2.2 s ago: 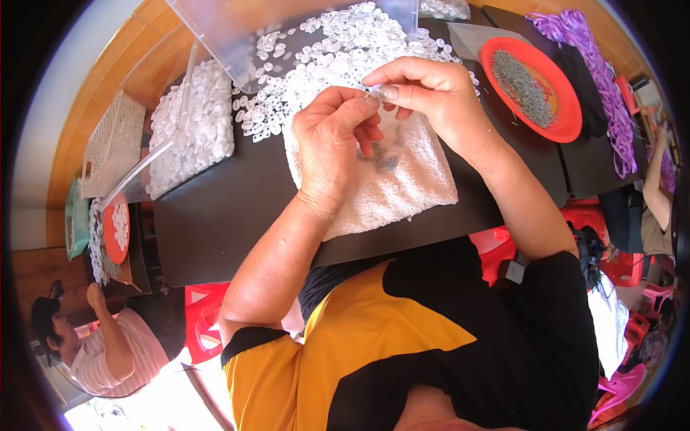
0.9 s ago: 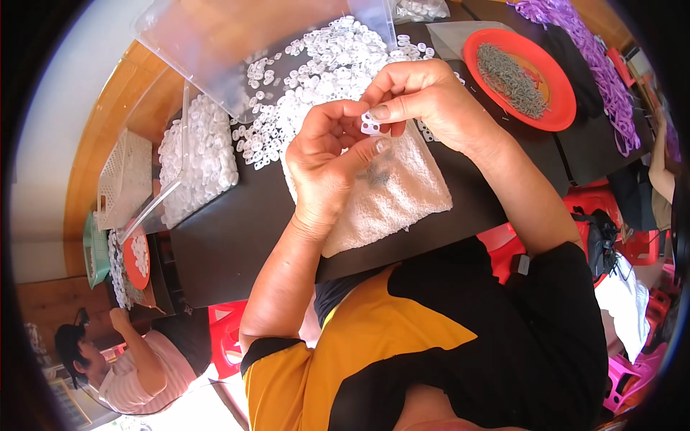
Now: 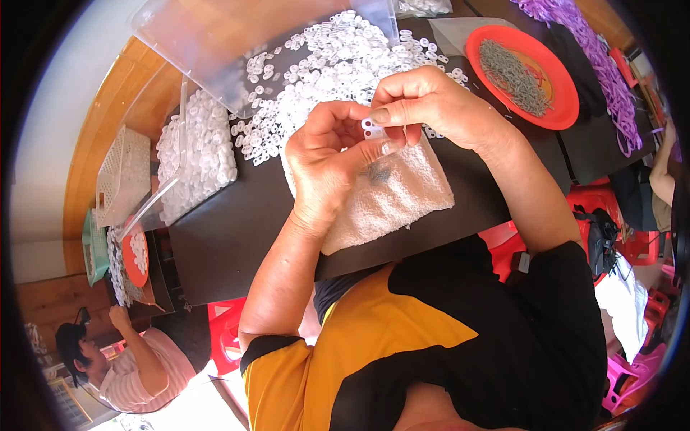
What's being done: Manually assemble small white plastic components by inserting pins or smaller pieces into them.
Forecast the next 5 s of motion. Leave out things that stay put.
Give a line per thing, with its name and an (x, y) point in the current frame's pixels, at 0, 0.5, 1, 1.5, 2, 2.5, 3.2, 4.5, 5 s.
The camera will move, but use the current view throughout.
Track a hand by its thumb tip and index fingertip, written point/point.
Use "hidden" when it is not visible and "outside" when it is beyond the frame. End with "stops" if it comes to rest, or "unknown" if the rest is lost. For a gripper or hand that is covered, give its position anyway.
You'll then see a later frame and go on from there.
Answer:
white plastic cord lock: (372, 128) (368, 124) (369, 125) (368, 137) (361, 137) (365, 132) (363, 120) (373, 119) (376, 120)
left hand: (389, 142)/(369, 116) (387, 138)/(366, 118) (389, 137)/(364, 122) (391, 147)/(366, 132) (388, 146)/(365, 130) (383, 142)/(366, 127) (384, 134)/(367, 109) (377, 133)/(366, 115) (384, 136)/(368, 115)
right hand: (374, 120)/(384, 128) (370, 113)/(381, 129) (377, 113)/(379, 129) (376, 126)/(377, 141) (368, 127)/(375, 145) (375, 120)/(375, 138) (374, 111)/(374, 127) (381, 108)/(384, 122) (384, 107)/(387, 120)

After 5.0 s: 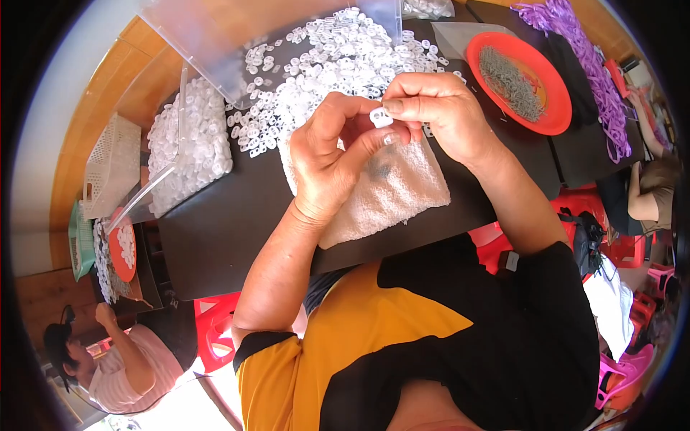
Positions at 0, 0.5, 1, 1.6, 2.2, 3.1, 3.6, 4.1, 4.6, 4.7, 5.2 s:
white plastic cord lock: (381, 116) (368, 123) (379, 111) (377, 118) (378, 117) (374, 107) (379, 113) stops
left hand: (387, 132)/(373, 111) (377, 129)/(367, 120) (372, 123)/(373, 108) (382, 130)/(371, 115) (387, 132)/(375, 115) (368, 115)/(372, 112) (371, 119)/(370, 118) (366, 126)/(364, 123) (365, 123)/(366, 118) stops
right hand: (390, 105)/(391, 118) (378, 117)/(379, 133) (388, 100)/(395, 121) (385, 108)/(387, 123) (387, 108)/(389, 123) (387, 108)/(386, 104) (388, 115)/(387, 112) (387, 119)/(385, 113) (388, 113)/(387, 108) stops

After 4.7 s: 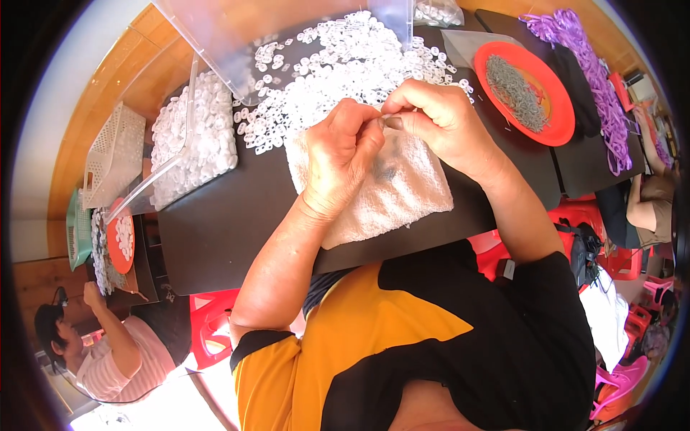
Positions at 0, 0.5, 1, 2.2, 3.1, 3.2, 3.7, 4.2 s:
white plastic cord lock: (384, 115) (385, 116) (388, 109) (387, 113) (392, 128) stops
left hand: (374, 125)/(376, 121) (377, 122)/(374, 121) (382, 113)/(380, 108) (379, 123)/(374, 107) (399, 142)/(390, 125) (399, 144)/(389, 129) (396, 142)/(381, 133) (397, 144)/(382, 134)
right hand: (397, 117)/(395, 112) (397, 118)/(399, 110) (401, 111)/(401, 106) (394, 110)/(395, 114) (395, 121)/(400, 132) stops

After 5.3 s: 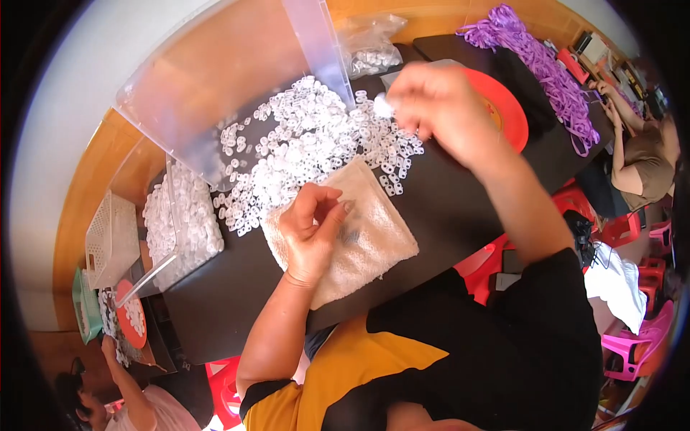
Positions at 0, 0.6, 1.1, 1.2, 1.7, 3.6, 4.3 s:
white plastic cord lock piece: hidden hidden hidden hidden (317, 129) (335, 162) (325, 167)
left hand: (346, 206)/(336, 199) (328, 200)/(324, 197) (271, 171)/(273, 176) (268, 169)/(269, 175) (279, 168)/(278, 173) (313, 177)/(310, 178) (318, 172)/(339, 183)
right hand: (388, 100)/(388, 106) (374, 18)/(369, 18) (334, 147)/(326, 141) (322, 148)/(313, 139) (317, 137)/(315, 131) (342, 160)/(339, 157) (335, 161)/(327, 158)

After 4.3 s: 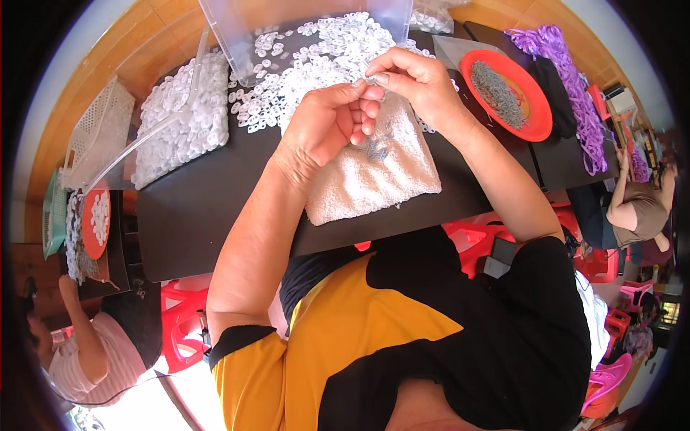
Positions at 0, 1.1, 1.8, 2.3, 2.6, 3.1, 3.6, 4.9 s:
white plastic cord lock piece: (369, 81) (381, 99) (384, 115) (378, 111) (375, 109) (371, 99) (373, 100) (371, 89)
left hand: (361, 82)/(379, 98) (365, 96)/(364, 101) (349, 87)/(358, 83) (349, 88)/(348, 89) (349, 88)/(352, 89) (366, 105)/(367, 103) (364, 102)/(369, 104) (363, 93)/(364, 84)
right hand: (379, 79)/(371, 75) (389, 95)/(387, 94) (390, 111)/(390, 111) (390, 113)/(382, 111) (382, 110)/(379, 108) (382, 103)/(384, 97) (385, 104)/(384, 98) (388, 89)/(387, 83)

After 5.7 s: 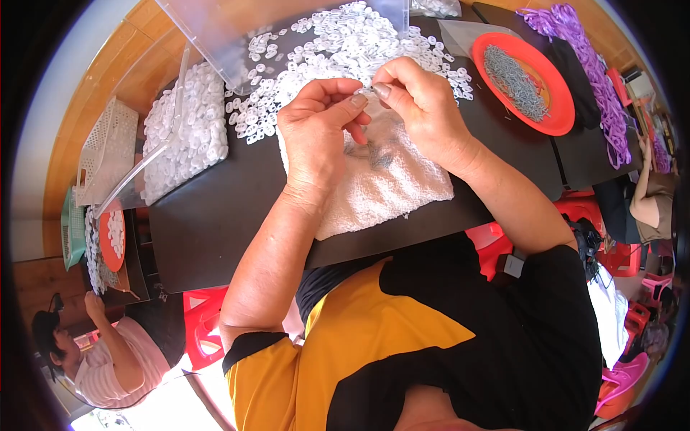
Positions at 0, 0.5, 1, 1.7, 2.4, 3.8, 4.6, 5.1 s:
white plastic cord lock piece: (367, 91) (365, 90) (368, 89) (364, 93) (363, 96) (365, 103) stops
left hand: (360, 96)/(358, 89) (361, 95)/(357, 89) (360, 95)/(358, 88) (361, 99)/(359, 91) (356, 101)/(354, 93) (359, 105)/(361, 98) (358, 106)/(359, 100) (359, 109)/(360, 106)
right hand: (383, 88)/(385, 85) (384, 91)/(382, 86) (386, 88)/(386, 84) (384, 95)/(378, 90) (386, 99)/(378, 91) (381, 103)/(381, 96) (383, 104)/(377, 95) (383, 104)/(375, 96)

